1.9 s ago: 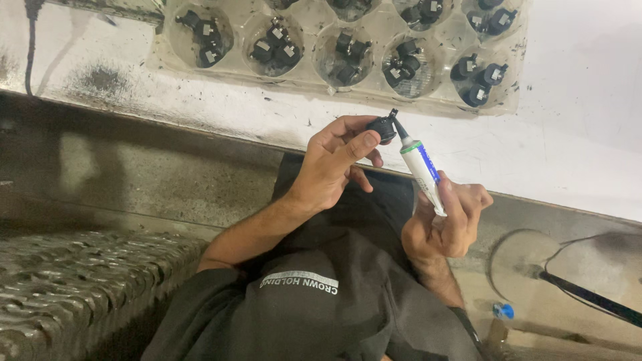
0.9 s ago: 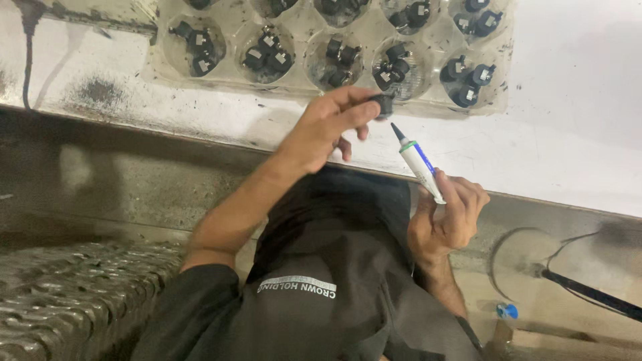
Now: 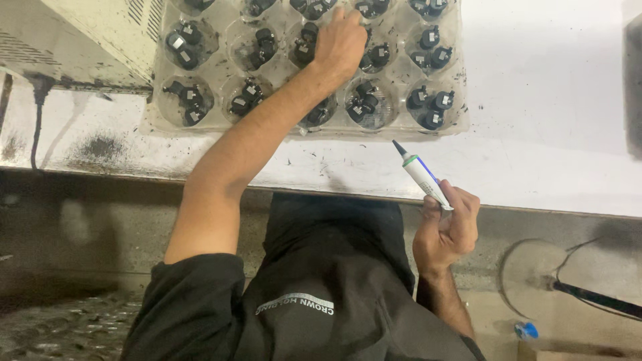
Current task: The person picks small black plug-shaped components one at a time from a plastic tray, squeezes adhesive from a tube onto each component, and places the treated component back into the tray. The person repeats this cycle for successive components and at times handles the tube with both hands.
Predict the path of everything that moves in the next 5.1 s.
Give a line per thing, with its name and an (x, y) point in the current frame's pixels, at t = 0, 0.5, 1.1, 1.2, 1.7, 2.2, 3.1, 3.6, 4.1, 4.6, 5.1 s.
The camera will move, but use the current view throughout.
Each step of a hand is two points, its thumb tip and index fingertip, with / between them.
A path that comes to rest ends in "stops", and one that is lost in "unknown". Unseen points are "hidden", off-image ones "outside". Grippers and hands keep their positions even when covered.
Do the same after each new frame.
white and blue adhesive tube: (422, 176) (439, 176) (431, 220) (438, 208) (427, 186) (391, 193) (388, 196) (395, 197) (391, 190) stops
black plug-shaped component: (366, 62) (385, 126) (417, 236) (415, 238) (360, 161) (342, 145) (340, 147) (345, 159) stops
left hand: (356, 38)/(354, 38) (363, 55)/(364, 50) (413, 239)/(419, 224) (407, 246)/(420, 223) (361, 178)/(364, 150) (335, 162)/(340, 131) (332, 162)/(337, 135) (334, 163)/(340, 162) (337, 167)/(340, 165) (334, 165)/(339, 163) (331, 165)/(339, 165)
right hand: (431, 197)/(445, 183) (451, 199)/(463, 183) (439, 248)/(459, 230) (448, 234)/(464, 212) (437, 215)/(450, 195) (398, 211)/(412, 204) (397, 210)/(408, 206) (403, 214)/(417, 211) (397, 209)/(410, 206) (395, 208)/(407, 204) (394, 209)/(404, 205)

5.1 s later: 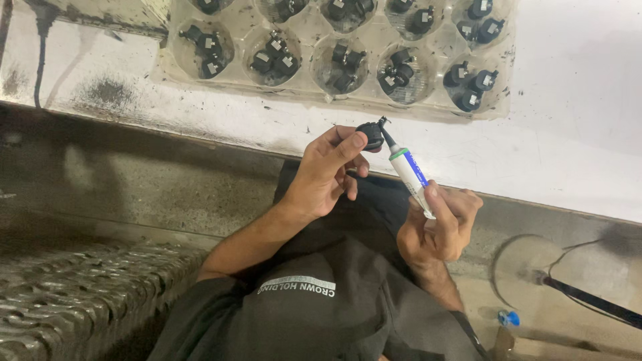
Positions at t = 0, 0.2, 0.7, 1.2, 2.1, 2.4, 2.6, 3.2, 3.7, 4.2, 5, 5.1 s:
white and blue adhesive tube: (409, 173) (411, 175) (445, 169) (469, 174) (502, 154) (490, 152) (494, 150) (469, 158) (453, 158) (421, 174) stops
black plug-shaped component: (370, 136) (371, 135) (387, 40) (398, 27) stops
black plug-shaped component: (400, 57) (400, 57) (400, 57) (400, 57) hidden hidden hidden (421, 99) (436, 184) (378, 114) stops
left hand: (355, 138)/(362, 140) (354, 136)/(362, 141) (383, 57)/(383, 29) (378, 28)/(399, 21) (388, 67)/(396, 52) (404, 79)/(408, 74) (415, 84)/(422, 80) (418, 98)/(421, 93) (413, 188)/(426, 165) (369, 131)/(377, 98) (365, 135)/(371, 102) (364, 135)/(370, 103)
right hand: (414, 192)/(429, 189) (415, 194)/(430, 192) (445, 191)/(463, 184) (469, 199)/(487, 193) (517, 178)/(520, 152) (505, 173)/(510, 152) (505, 173)/(511, 152) (474, 184)/(492, 174) (460, 189)/(481, 182) (424, 195)/(444, 198) (421, 193)/(438, 196) (421, 194)/(438, 196)

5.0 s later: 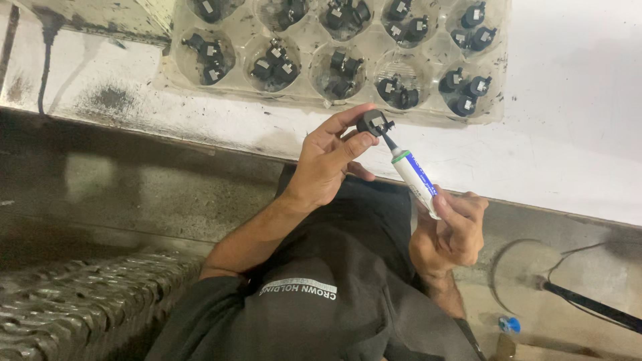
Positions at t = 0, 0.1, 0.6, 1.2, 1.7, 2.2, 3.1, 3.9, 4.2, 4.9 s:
white and blue adhesive tube: (414, 178) (414, 178) (412, 178) (415, 171) (411, 171) (410, 173) (471, 158) (513, 158) (491, 158) (434, 160)
black plug-shaped component: (374, 122) (374, 122) (373, 131) (374, 135) (372, 135) (371, 137) (403, 70) hidden hidden (403, 75)
black plug-shaped component: (407, 98) (407, 98) (407, 98) (407, 98) (407, 98) (407, 98) (407, 98) (431, 96) (440, 95) (436, 217)
left hand: (363, 140)/(369, 108) (363, 140)/(368, 109) (362, 138)/(370, 121) (363, 137)/(366, 135) (361, 138)/(364, 137) (358, 138)/(362, 140) (401, 76)/(398, 69) (402, 100)/(415, 98) (401, 104)/(421, 91) (403, 227)/(414, 200)
right hand: (419, 197)/(436, 200) (419, 198)/(436, 200) (414, 196)/(434, 201) (414, 192)/(435, 195) (412, 192)/(433, 196) (415, 195)/(432, 197) (473, 184)/(489, 181) (518, 181)/(528, 167) (499, 182)/(508, 165) (438, 187)/(454, 171)

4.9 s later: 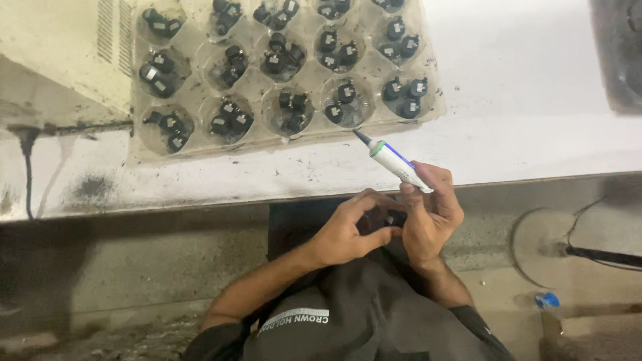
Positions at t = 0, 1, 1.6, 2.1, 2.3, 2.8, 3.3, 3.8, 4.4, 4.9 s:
white and blue adhesive tube: (396, 163) (381, 178) (387, 193) (379, 191) (379, 192) (379, 194) (377, 192) (382, 191) (376, 190) (376, 190)
black plug-shaped component: (393, 219) (385, 213) (334, 150) (330, 152) (329, 152) (328, 153) (329, 156) (333, 163) stops
left hand: (388, 233)/(391, 204) (369, 224)/(375, 201) (332, 167)/(331, 138) (329, 169)/(327, 139) (329, 171)/(327, 141) (328, 171)/(326, 141) (326, 169)/(330, 148) (325, 169)/(329, 166) stops
right hand: (407, 187)/(416, 169) (391, 202)/(406, 189) (397, 209)/(409, 206) (388, 206)/(397, 204) (388, 207)/(397, 205) (389, 210)/(398, 208) (388, 209)/(396, 205) (390, 207)/(399, 205) (386, 206)/(393, 203) (385, 207)/(392, 204)

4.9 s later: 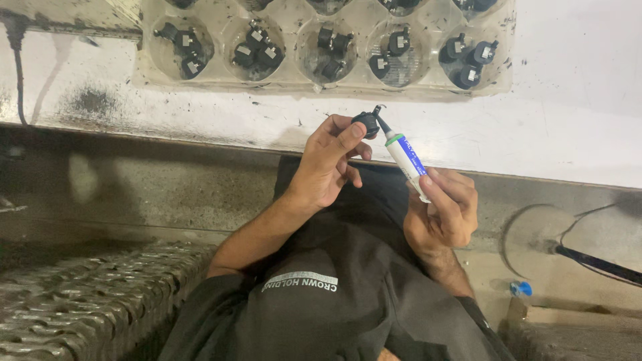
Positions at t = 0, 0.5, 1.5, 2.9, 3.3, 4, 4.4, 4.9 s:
white and blue adhesive tube: (407, 160) (406, 162) (466, 150) (491, 133) (440, 139) (434, 148) (412, 162) (408, 162)
black plug-shaped component: (365, 124) (362, 123) (374, 173) (403, 69) stops
black plug-shaped component: (379, 65) (379, 65) (379, 65) hidden (408, 157) (355, 100) (359, 102) (359, 108)
left hand: (356, 127)/(357, 125) (349, 123)/(355, 130) (351, 174)/(355, 170) (385, 66)/(375, 46) (401, 166)/(410, 141) (347, 119)/(349, 87) (349, 123)/(352, 86) (350, 128)/(353, 92)
right hand: (411, 180)/(424, 180) (412, 180)/(424, 180) (479, 171)/(489, 154) (500, 160)/(516, 145) (453, 167)/(469, 155) (441, 171)/(463, 167) (415, 176)/(437, 184) (414, 178)/(432, 185)

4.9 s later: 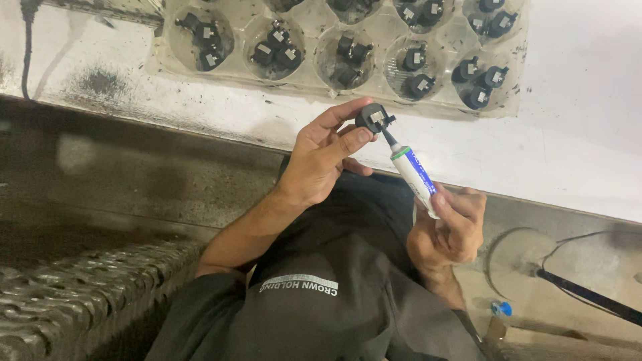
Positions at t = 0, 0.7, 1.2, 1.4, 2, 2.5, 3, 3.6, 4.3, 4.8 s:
white and blue adhesive tube: (415, 175) (413, 180) (425, 184) (419, 178) (415, 174) (414, 175) (414, 176) (412, 182) (460, 167) (494, 166)
black plug-shaped component: (372, 117) (371, 120) (373, 133) (373, 134) (373, 135) (373, 136) (372, 137) (370, 135) (394, 66) (391, 78)
left hand: (363, 136)/(367, 102) (360, 136)/(367, 104) (359, 136)/(360, 134) (359, 136)/(359, 137) (362, 140)/(360, 139) (361, 140)/(361, 139) (359, 140)/(360, 140) (352, 131)/(358, 142) (385, 77)/(400, 56) (373, 65)/(393, 64)
right hand: (418, 191)/(437, 200) (416, 196)/(434, 205) (425, 200)/(445, 211) (422, 196)/(439, 206) (419, 191)/(435, 199) (420, 193)/(436, 200) (421, 196)/(435, 202) (417, 199)/(432, 204) (465, 189)/(480, 187) (503, 190)/(517, 184)

